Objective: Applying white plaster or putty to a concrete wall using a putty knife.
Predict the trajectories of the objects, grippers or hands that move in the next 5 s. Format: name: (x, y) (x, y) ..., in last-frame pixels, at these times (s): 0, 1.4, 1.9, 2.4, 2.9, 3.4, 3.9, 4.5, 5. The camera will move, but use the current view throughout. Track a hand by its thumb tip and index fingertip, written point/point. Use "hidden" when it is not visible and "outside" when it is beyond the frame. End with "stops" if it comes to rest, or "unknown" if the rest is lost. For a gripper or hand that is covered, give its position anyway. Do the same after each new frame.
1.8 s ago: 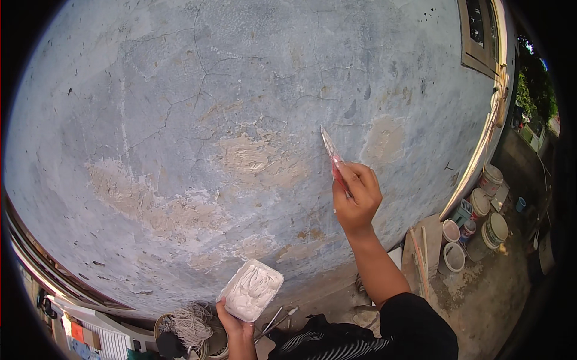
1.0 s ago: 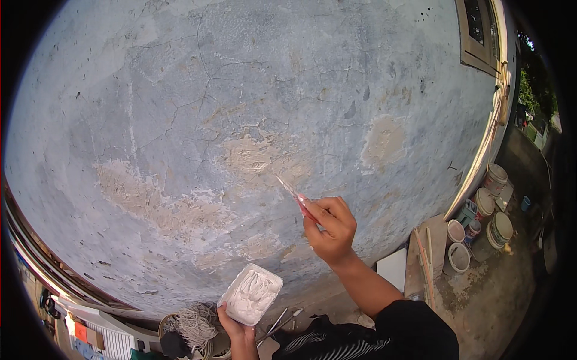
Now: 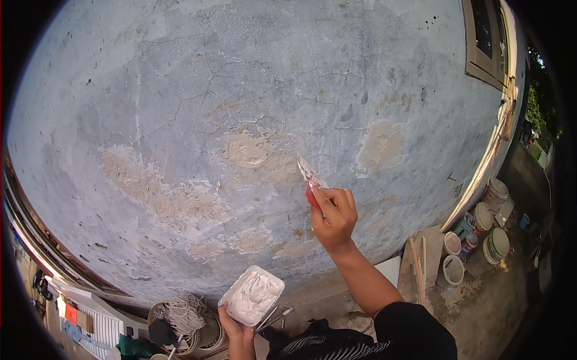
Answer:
red putty knife: (311, 181) (306, 190) (313, 190) (329, 194) (325, 187) (310, 195) (329, 192) (344, 181) (319, 192)
right hand: (318, 203)/(314, 188) (319, 209)/(314, 197) (321, 213)/(315, 198) (338, 202)/(338, 193) (336, 187)/(336, 184) (321, 195)/(322, 192) (335, 195)/(335, 191) (342, 185)/(343, 181) (321, 198)/(322, 193)

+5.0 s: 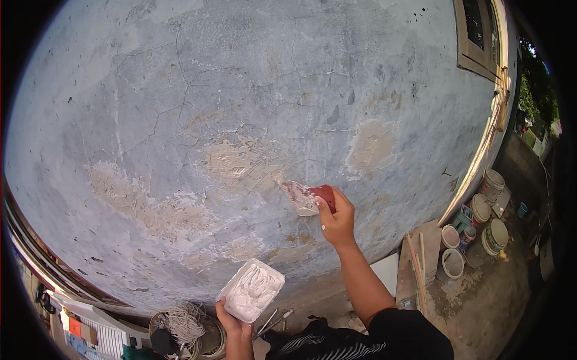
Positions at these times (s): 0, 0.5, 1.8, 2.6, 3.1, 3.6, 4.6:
red putty knife: (309, 198) (310, 201) (201, 320) (207, 334) (203, 325) (199, 334) (203, 327)
white tub of putty: (252, 290) (256, 303) (206, 340) (196, 342) (191, 336) (192, 334) (186, 326)
left hand: (222, 298)/(234, 284) (229, 312)/(242, 296) (180, 340)/(194, 330) (170, 345)/(183, 334) (166, 339)/(180, 328) (168, 335)/(183, 325) (165, 330)/(177, 320)
right hand: (311, 204)/(312, 198) (319, 207)/(318, 202) (210, 325)/(208, 319) (217, 340)/(213, 334) (213, 331)/(209, 324) (206, 339)/(204, 334) (211, 334)/(206, 329)

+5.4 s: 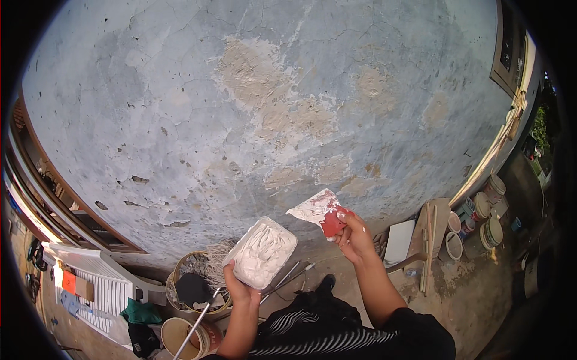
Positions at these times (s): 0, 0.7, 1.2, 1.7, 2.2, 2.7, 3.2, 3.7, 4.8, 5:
red putty knife: (321, 211) (336, 116) (322, 94) (336, 81) (328, 123) (325, 85) (283, 193) (290, 244) (309, 133) (309, 141)
white tub of putty: (261, 253) (263, 252) (261, 257) (252, 263) (260, 259) (257, 260) (258, 251) (255, 228) (256, 234) (257, 235)
left hand: (231, 261)/(244, 247) (233, 260)/(247, 245) (229, 267)/(242, 252) (223, 273)/(236, 257) (229, 269)/(242, 253) (228, 271)/(239, 255) (226, 260)/(240, 245) (222, 238)/(236, 224) unknown
right hand: (341, 214)/(336, 209) (355, 111)/(356, 114) (341, 81)/(340, 83) (363, 83)/(360, 86) (344, 119)/(334, 121) (346, 86)/(336, 85) (308, 208)/(299, 195) (318, 244)/(301, 243) (313, 153)/(306, 139) (313, 161)/(306, 147)

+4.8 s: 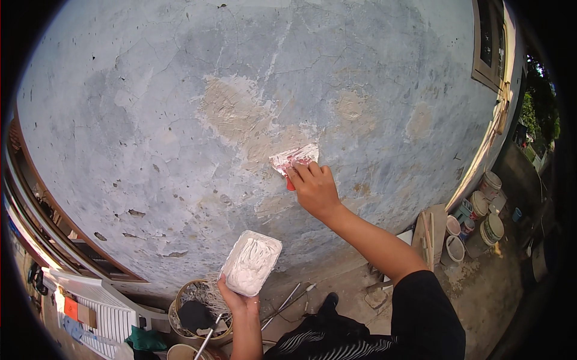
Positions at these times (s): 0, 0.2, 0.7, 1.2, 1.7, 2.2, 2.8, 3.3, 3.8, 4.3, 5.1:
red putty knife: (294, 162) (295, 170) (302, 199) (288, 260) (306, 238) (307, 151) (306, 171) (300, 196) (281, 183) (301, 182) (289, 173)
white tub of putty: (252, 262) (252, 263) (258, 268) (256, 262) (249, 260) (252, 265) (251, 266) (248, 272) (246, 277) (239, 283) (244, 275)
right hand: (299, 181)/(291, 168) (300, 188)/(292, 176) (309, 197)/(303, 196) (300, 270)/(287, 267) (326, 246)/(311, 244) (312, 171)/(302, 159) (319, 186)/(309, 173) (304, 212)/(295, 204) (281, 203)/(273, 193) (304, 183)/(302, 178) (298, 176)/(298, 171)

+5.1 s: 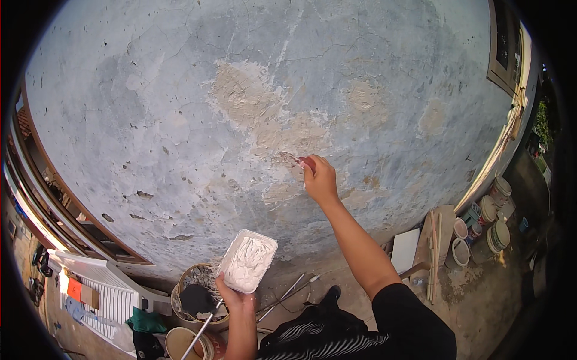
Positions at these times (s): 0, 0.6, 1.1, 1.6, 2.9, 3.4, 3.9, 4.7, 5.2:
red putty knife: (298, 161) (288, 156) (271, 148) (263, 154) (289, 199) (311, 211) (275, 255) (266, 238) (258, 225)
white tub of putty: (247, 261) (255, 257) (259, 259) (255, 261) (262, 262) (259, 267) (240, 254) (238, 256) (246, 259)
left hand: (220, 272)/(231, 259) (228, 268)/(240, 254) (231, 269)/(242, 256) (226, 272)/(237, 258) (233, 272)/(245, 259) (231, 276)/(244, 263) (212, 267)/(225, 252) (210, 270)/(221, 255) (218, 272)/(230, 257)
right hand: (306, 164)/(307, 160) (300, 159)/(299, 155) (284, 150)/(282, 148) (277, 151)/(273, 147) (303, 197)/(302, 194) (318, 215)/(315, 210) (295, 265)/(275, 265) (289, 240)/(281, 236) (274, 229)/(270, 222)

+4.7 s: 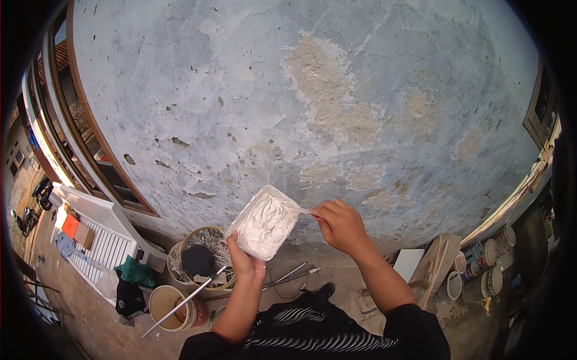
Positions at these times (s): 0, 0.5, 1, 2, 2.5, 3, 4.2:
red putty knife: (302, 211) (299, 196) (300, 223) (298, 215) (300, 223) (304, 201) (294, 235)
white tub of putty: (265, 223) (271, 229) (277, 236) (282, 236) (277, 239) (276, 225) (286, 243)
left hand: (234, 231)/(246, 218) (240, 235)/(255, 223) (250, 238)/(264, 229) (244, 230)/(268, 225) (242, 234)/(265, 229) (240, 230)/(260, 222) (248, 233)/(271, 231)
right hand: (323, 218)/(318, 212) (313, 203)/(311, 196) (304, 231)/(307, 228) (311, 224)/(304, 216) (304, 232)/(300, 229) (311, 210)/(310, 204) (308, 239)/(303, 233)

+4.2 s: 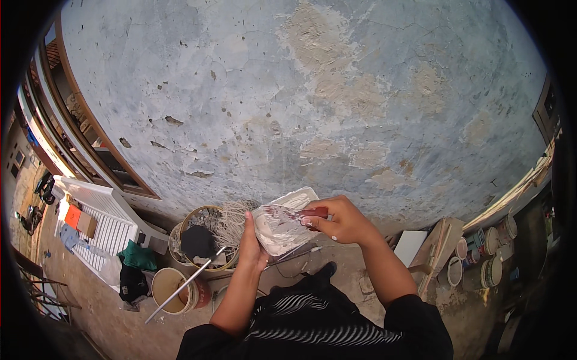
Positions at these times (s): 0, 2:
red putty knife: (293, 215) (324, 179)
white tub of putty: (286, 223) (282, 203)
right hand: (308, 220)/(303, 213) (330, 184)/(328, 184)

